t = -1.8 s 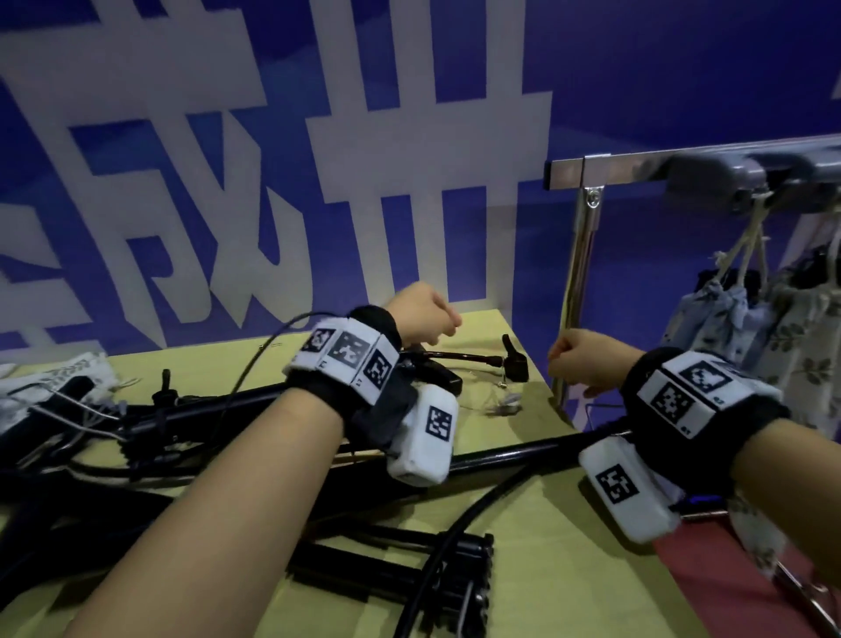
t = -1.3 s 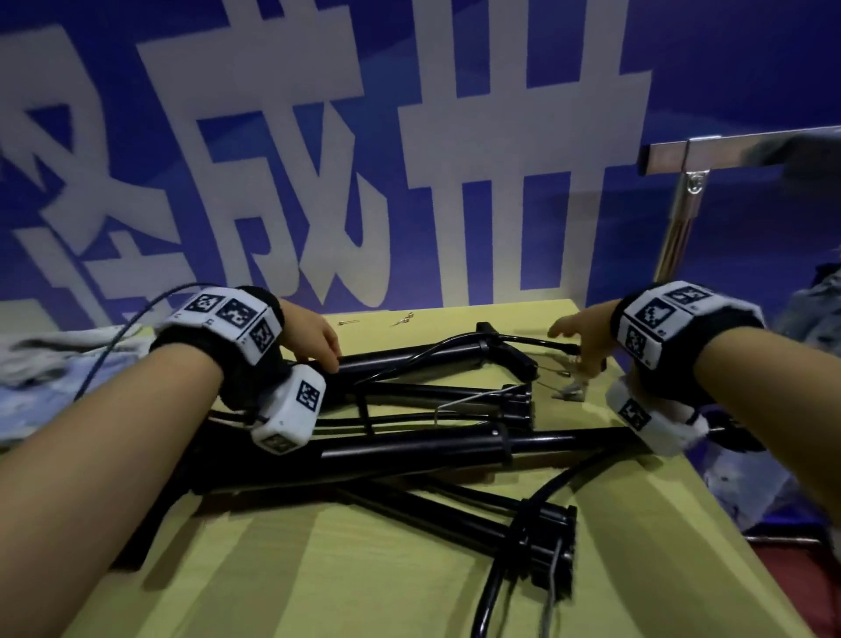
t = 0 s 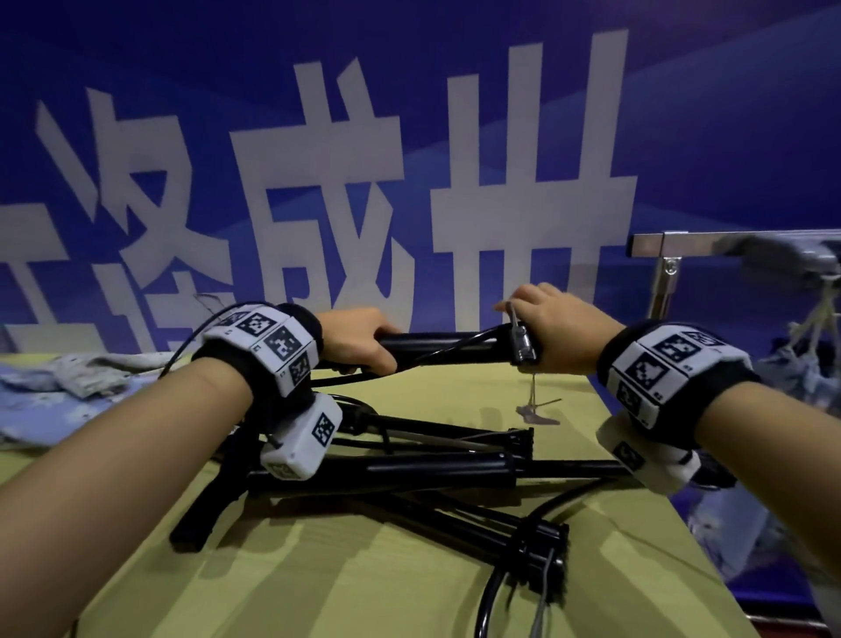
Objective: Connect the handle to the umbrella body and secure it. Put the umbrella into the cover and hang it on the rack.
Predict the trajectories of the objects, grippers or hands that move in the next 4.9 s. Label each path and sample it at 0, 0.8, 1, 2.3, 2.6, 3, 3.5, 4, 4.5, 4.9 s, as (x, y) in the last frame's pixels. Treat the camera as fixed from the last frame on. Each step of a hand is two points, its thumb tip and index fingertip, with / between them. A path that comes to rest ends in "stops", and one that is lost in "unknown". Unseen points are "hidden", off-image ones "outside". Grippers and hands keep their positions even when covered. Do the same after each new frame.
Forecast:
black hand pump with tied hose: (410, 349) (391, 316) (369, 317) (398, 260) (527, 215) (664, 145) (734, 151) (751, 80) (651, 117) (556, 135)
blue floral drawstring bag: (55, 414) (55, 414) (55, 414) (210, 287) (378, 338) (556, 402) (575, 389) (549, 371) (577, 375) (601, 372)
left hand: (390, 371)/(400, 365) (231, 321)/(240, 317) (193, 383)/(192, 392) (211, 228)/(211, 230) (390, 275)/(408, 275) (533, 348)/(562, 331) (558, 351)/(601, 314) (497, 288)/(532, 225) (495, 248)/(542, 206) (517, 207)/(523, 179)
right hand: (512, 363)/(488, 301) (476, 343)/(481, 331) (454, 343)/(458, 330) (488, 318)/(499, 298) (576, 310)/(590, 306) (599, 274)/(602, 278) (583, 260)/(585, 265) (572, 267)/(574, 268) (584, 283)/(600, 268) (587, 289)/(592, 262)

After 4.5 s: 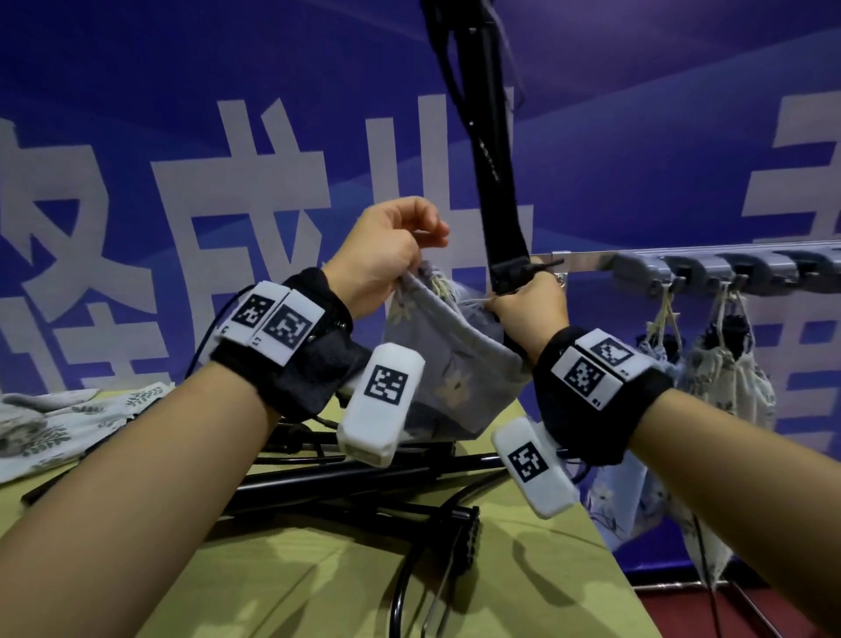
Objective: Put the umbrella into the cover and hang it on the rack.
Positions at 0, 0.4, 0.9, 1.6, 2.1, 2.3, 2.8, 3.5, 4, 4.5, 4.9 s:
black hand pump with tied hose: (494, 171) (420, 184) (421, 194) (495, 175) (504, 175) (500, 203) (557, 184) (840, 240) (799, 391) (800, 507) (740, 501)
blue floral drawstring bag: (453, 368) (475, 365) (522, 386) (630, 392) (620, 401) (625, 396) (707, 363) outside outside outside outside
left hand: (399, 270)/(430, 236) (419, 235)/(421, 212) (475, 191)/(459, 213) (554, 186)/(537, 188) (570, 183)/(533, 188) (563, 206)/(529, 217) (613, 192)/(581, 193) outside outside/(809, 426) (771, 562)/(776, 551) (741, 558)/(741, 543)
right hand: (481, 296)/(494, 284) (480, 302)/(484, 279) (497, 308)/(504, 280) (571, 329)/(606, 276) (645, 302)/(636, 228) (647, 319)/(629, 244) (726, 260)/(703, 249) outside outside outside (743, 460)/(731, 458)

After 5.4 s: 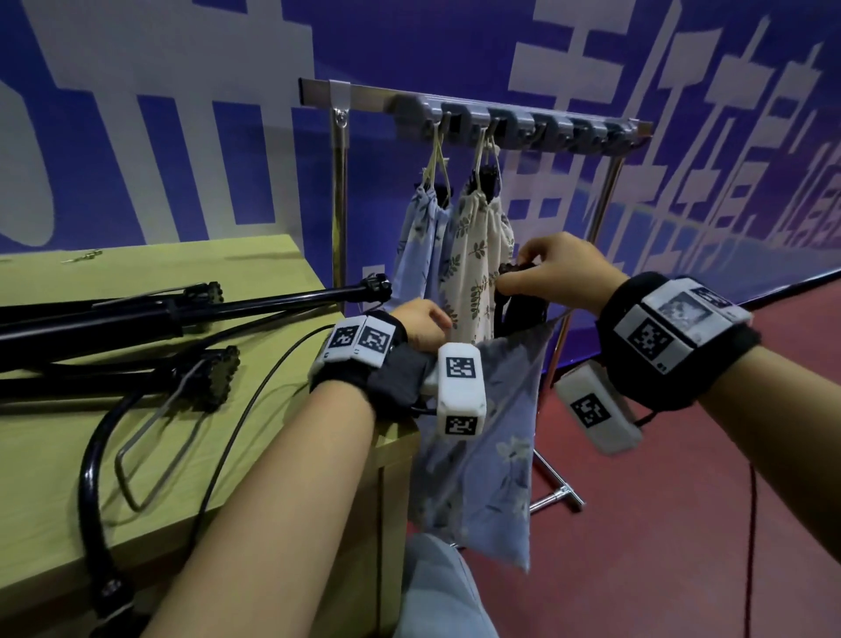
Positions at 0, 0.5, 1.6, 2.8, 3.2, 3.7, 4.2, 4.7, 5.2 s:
black hand pump with tied hose: (520, 309) (506, 314) (469, 303) (484, 340) (482, 335) (491, 322) (497, 314) (492, 334) (488, 356)
blue floral drawstring bag: (484, 454) (489, 468) (439, 448) (459, 439) (461, 436) (474, 428) (474, 430) (465, 431) (464, 464)
left hand: (439, 337)/(445, 328) (439, 343)/(425, 351) (430, 305)/(439, 301) (403, 316)/(411, 308) (407, 305)/(422, 303) (427, 310)/(437, 283) (443, 284)/(446, 259) (422, 287)/(419, 286) (446, 282)/(457, 274)
right hand: (493, 282)/(520, 278) (475, 280)/(493, 267) (435, 288)/(463, 283) (531, 291)/(518, 275) (541, 297)/(512, 265) (525, 275)/(522, 223) (543, 270)/(548, 224) (520, 321)/(509, 315) (507, 333)/(470, 341)

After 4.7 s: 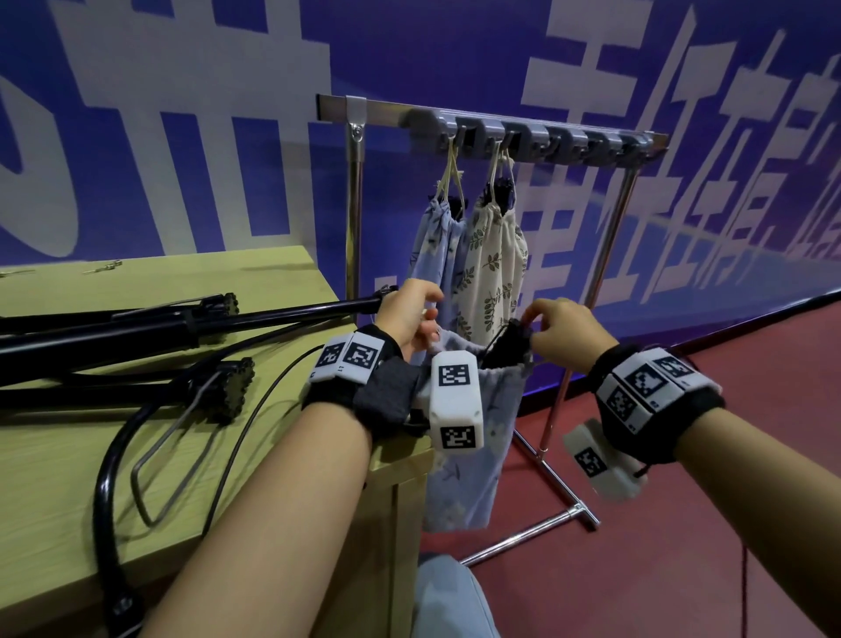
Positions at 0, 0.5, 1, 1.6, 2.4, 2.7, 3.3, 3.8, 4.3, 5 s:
black hand pump with tied hose: (507, 347) (503, 370) (486, 362) (493, 353) (497, 342) (492, 351) (487, 370) (485, 370) (477, 374) (466, 379)
blue floral drawstring bag: (480, 447) (478, 482) (458, 463) (465, 462) (473, 460) (470, 470) (471, 477) (483, 462) (475, 488) (451, 496)
left hand: (436, 300)/(433, 299) (461, 295)/(472, 287) (467, 301)/(494, 273) (425, 286)/(435, 273) (456, 272)/(457, 268) (449, 282)/(461, 282) (460, 306)/(455, 283) (458, 321)/(455, 294) (476, 350)/(477, 331) (447, 322)/(449, 302)
right hand: (535, 334)/(524, 328) (522, 346)/(484, 354) (481, 349)/(517, 361) (531, 363)/(553, 370) (518, 290)/(503, 295) (510, 295)/(490, 314) (494, 314)/(490, 344) (502, 310)/(505, 347) (482, 324)/(486, 324) (450, 353)/(440, 351)

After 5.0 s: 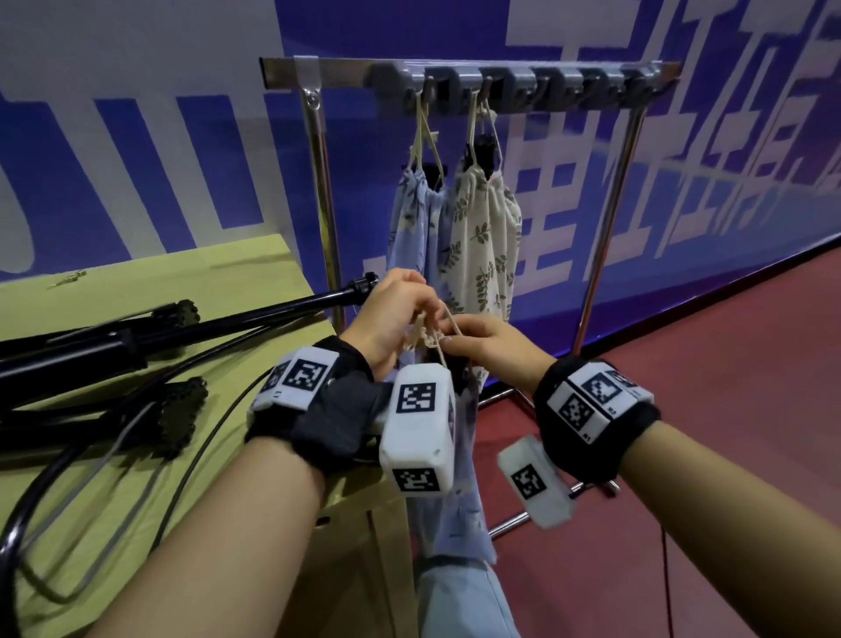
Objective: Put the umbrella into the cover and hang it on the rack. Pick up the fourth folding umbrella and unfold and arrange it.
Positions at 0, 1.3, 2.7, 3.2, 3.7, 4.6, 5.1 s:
black hand pump with tied hose: (456, 372) (562, 117) (526, 160) (534, 146) (534, 146) hidden hidden
blue floral drawstring bag: (457, 487) (557, 288) (506, 301) (516, 307) (516, 307) (516, 307) hidden
extended black T-handle pump: (59, 368) (59, 368) (59, 368) (59, 368) (59, 368) (59, 368) (81, 363)
left hand: (427, 311)/(427, 289) (534, 91)/(574, 48) (522, 117)/(540, 96) (476, 96)/(496, 72) (316, 114)/(326, 89) outside outside
right hand: (437, 344)/(425, 343) (568, 90)/(569, 95) (529, 152)/(533, 142) (544, 122)/(554, 114) (400, 156)/(403, 144) (178, 320)/(183, 328) (180, 348)/(168, 329)

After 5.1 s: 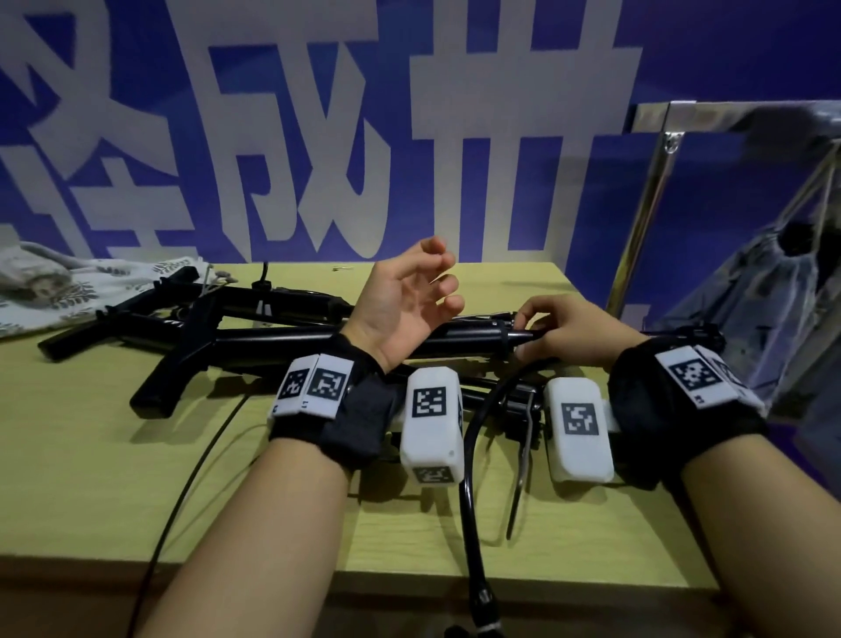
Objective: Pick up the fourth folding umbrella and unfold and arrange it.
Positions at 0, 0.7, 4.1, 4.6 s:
extended black T-handle pump: (434, 342) (447, 259) (408, 299) (416, 303)
left hand: (444, 260)/(443, 248) (318, 223)/(324, 222) (216, 277)/(235, 282) (230, 277)/(251, 283)
right hand: (514, 353)/(514, 335) (527, 311)/(540, 294) unknown

